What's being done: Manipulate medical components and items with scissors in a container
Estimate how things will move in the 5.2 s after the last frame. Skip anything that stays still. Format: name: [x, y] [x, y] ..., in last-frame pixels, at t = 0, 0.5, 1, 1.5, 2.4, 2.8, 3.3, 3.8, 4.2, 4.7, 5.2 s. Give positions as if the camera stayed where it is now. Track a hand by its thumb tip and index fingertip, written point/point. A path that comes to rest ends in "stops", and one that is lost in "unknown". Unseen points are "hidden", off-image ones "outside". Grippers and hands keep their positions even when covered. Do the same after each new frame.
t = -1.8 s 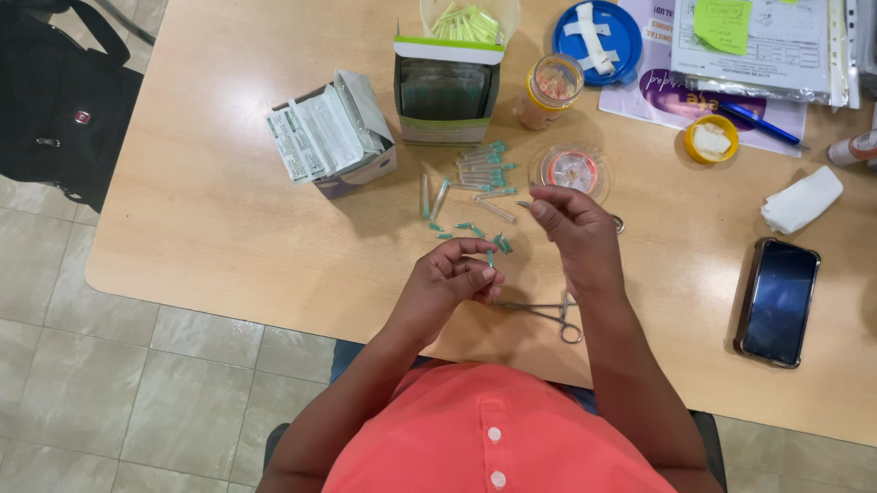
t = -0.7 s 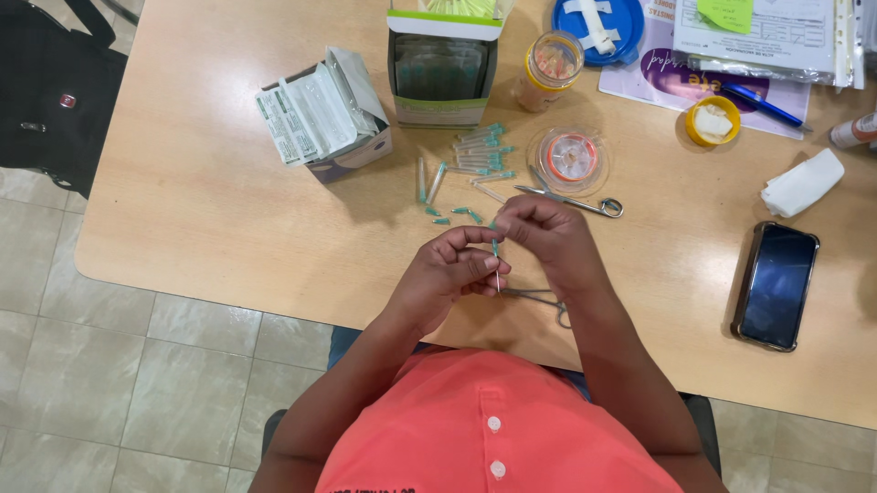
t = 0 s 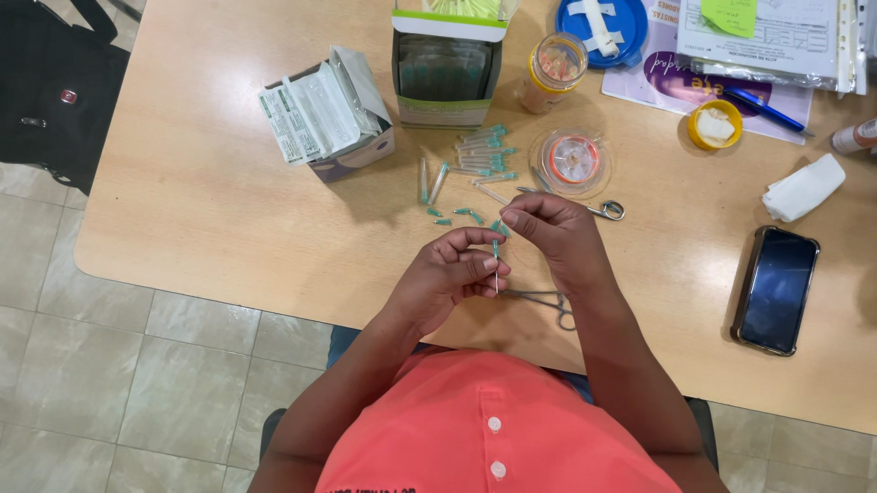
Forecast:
curved steel forceps: [536, 297] [536, 297] [536, 297] [536, 297] [536, 297] [536, 297] [536, 297] [539, 309] [542, 308] [553, 310] [511, 300]
hypodermic needle with green hub: [496, 263] [495, 262] [494, 261] [481, 247] [483, 251] [483, 239] [479, 245] [491, 253] [491, 247] [488, 237] [505, 229]
thin clear nylon thread: [499, 222] [499, 217] [498, 216] [501, 264] [496, 258] [506, 257] [518, 259] [529, 262] hidden hidden hidden
left hand: [495, 262]/[501, 237] [495, 260]/[500, 237] [494, 261]/[500, 237] [478, 242]/[479, 217] [477, 234]/[478, 223] [478, 235]/[481, 223] [474, 237]/[476, 225] [477, 242]/[480, 230] [476, 245]/[476, 235] [470, 237]/[467, 227] [486, 232]/[484, 226]
right hand: [503, 215]/[506, 213] [502, 207]/[507, 204] [503, 205]/[505, 199] [519, 255]/[509, 260] [501, 255]/[499, 257] [522, 250]/[516, 260] [534, 285]/[534, 266] [566, 336]/[564, 303] [568, 335]/[569, 305] [550, 315]/[562, 302] [473, 339]/[502, 322]

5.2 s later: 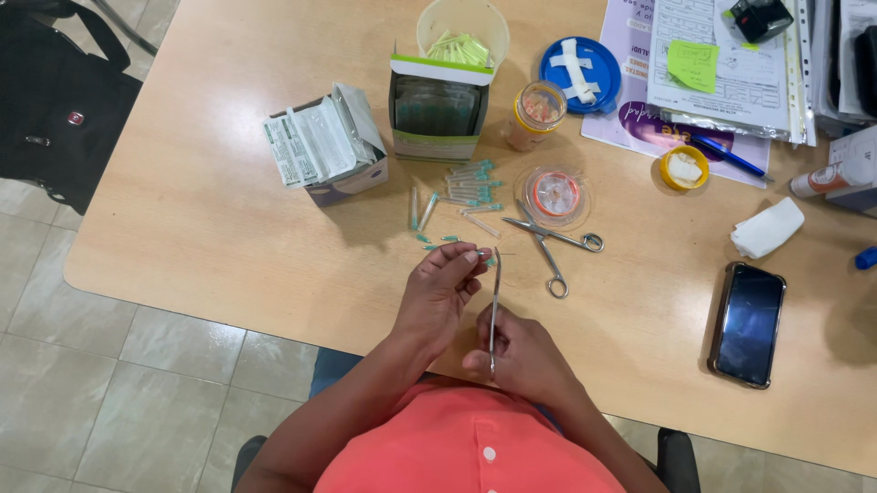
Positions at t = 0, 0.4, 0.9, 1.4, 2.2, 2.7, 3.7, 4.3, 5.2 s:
hypodermic needle with green hub: [492, 253] [493, 252] [495, 261] [496, 259] [496, 266] [497, 268] [492, 256] [518, 286] [525, 312]
left hand: [474, 256]/[472, 250] [476, 259]/[472, 249] [480, 259]/[483, 255] [480, 260]/[483, 251] [480, 262]/[485, 262] [487, 268]/[489, 269] [475, 256]/[483, 255] [502, 282]/[505, 284] [484, 263]/[489, 259]
right hand: [458, 359]/[488, 345] [460, 341]/[482, 338] [464, 346]/[486, 345] [465, 342]/[487, 344] [481, 331]/[507, 333] [478, 345]/[509, 347] [519, 354]/[525, 341] [503, 290]/[510, 275] [526, 309]/[523, 303]

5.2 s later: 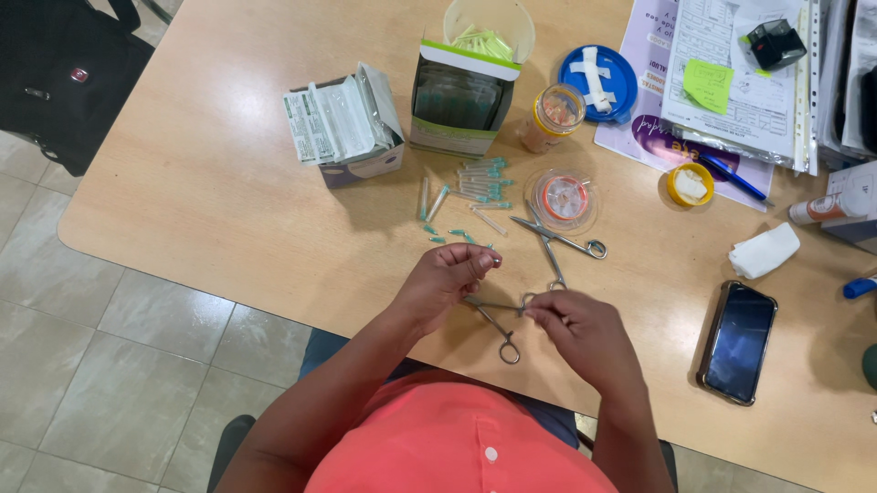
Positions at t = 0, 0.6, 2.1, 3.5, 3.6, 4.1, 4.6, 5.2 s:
left hand: [493, 258]/[497, 255] [500, 269]/[501, 266] [472, 256]/[481, 239] [492, 278]/[492, 274] [494, 278]/[492, 276] [517, 291]/[516, 289] [516, 296]/[515, 292] [512, 304]/[512, 294]
right hand: [530, 307]/[527, 301] [550, 283]/[546, 286] [529, 270]/[529, 266] [535, 252]/[539, 244] [538, 254]/[532, 256] [521, 270]/[518, 270] [516, 277]/[516, 278] [525, 265]/[511, 263]

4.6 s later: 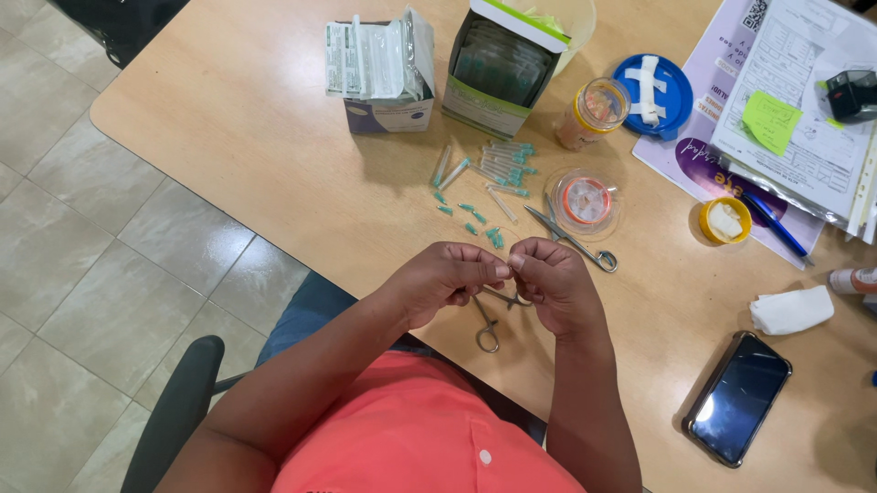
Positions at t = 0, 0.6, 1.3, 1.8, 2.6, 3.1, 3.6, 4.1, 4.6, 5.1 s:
curved steel forceps: [489, 308] [489, 308] [489, 308] [489, 308] [489, 308] [486, 303] [511, 331] [602, 252] stops
thin clear nylon thread: hidden hidden hidden hidden hidden [483, 269] [482, 263] [503, 265] stops
left hand: [504, 274]/[506, 272] [499, 283]/[502, 276] [500, 281]/[503, 276] [501, 283]/[505, 277] [478, 227]/[481, 228] [471, 221]/[475, 224] [470, 226]/[475, 228] [489, 275]/[494, 272] stops
right hand: [512, 261]/[512, 263] [523, 249]/[511, 246] [510, 256]/[514, 263] [514, 252]/[519, 259] [495, 345]/[510, 307] [500, 341]/[511, 309] [507, 351]/[518, 332] [515, 260]/[546, 260] [506, 262]/[543, 259] [507, 260]/[542, 257]

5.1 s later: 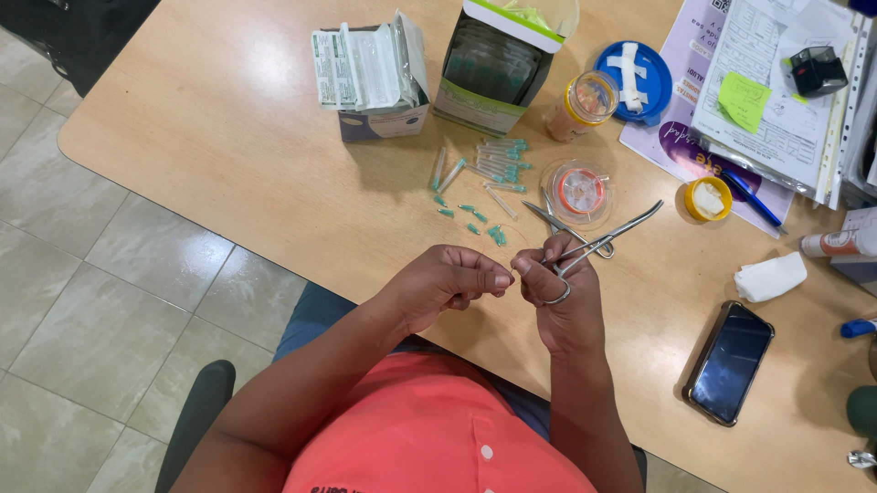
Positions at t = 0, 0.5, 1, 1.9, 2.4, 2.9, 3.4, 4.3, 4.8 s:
curved steel forceps: [603, 241] [520, 297] [517, 297] [518, 299] [522, 292] [523, 284] [527, 267] [525, 271] [519, 294]
hypodermic needle with green hub: [515, 278] [507, 260] [518, 280] [516, 278] [515, 274] [515, 248] [520, 250] [519, 252] [508, 240]
left hand: [506, 283]/[508, 278] [502, 264]/[504, 259] [512, 283]/[514, 278] [509, 281]/[514, 276] [506, 276]/[508, 278] [510, 250]/[513, 250] [515, 252]/[518, 251] [513, 253]/[517, 254] [501, 242]/[507, 241]
right hand: [516, 260]/[550, 255] [530, 365]/[489, 346] [551, 360]/[493, 351] [523, 353]/[516, 374] [533, 340]/[512, 369] [556, 331]/[496, 349] [569, 310]/[504, 337] [540, 318]/[521, 348] [492, 346]/[506, 348]

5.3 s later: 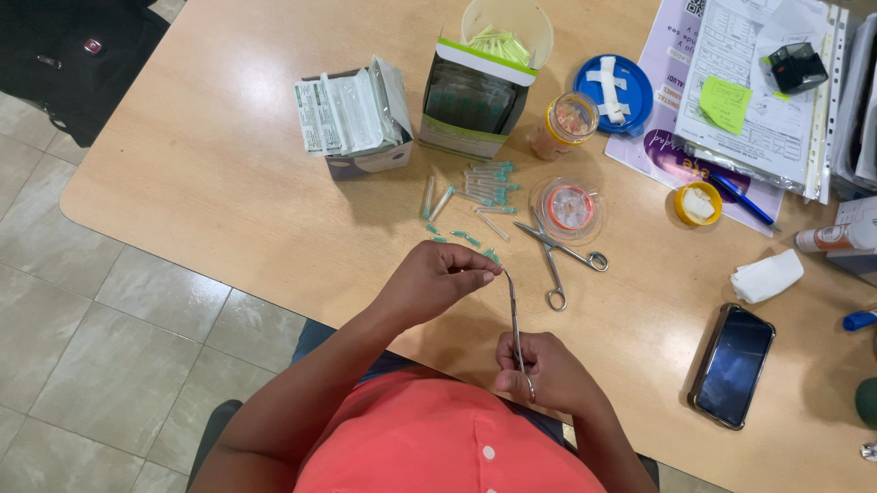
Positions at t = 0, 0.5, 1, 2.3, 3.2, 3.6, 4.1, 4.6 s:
curved steel forceps: [515, 329] [511, 327] [508, 328] [511, 323] [504, 301] stops
hypodermic needle with green hub: [500, 271] [496, 279] [494, 283] [473, 259] hidden hidden hidden hidden
left hand: [492, 274]/[499, 273] [491, 283]/[497, 283] [491, 287]/[493, 289] [469, 263]/[471, 253] [478, 274]/[480, 264] [495, 278]/[497, 267] [506, 260]/[513, 246] [506, 281]/[517, 267]
right hand: [495, 382]/[513, 375] [482, 371]/[510, 378] [480, 374]/[511, 380] [516, 386]/[536, 313] [499, 268]/[504, 242] [507, 251]/[505, 259] [515, 251]/[511, 254] [521, 260]/[518, 264]

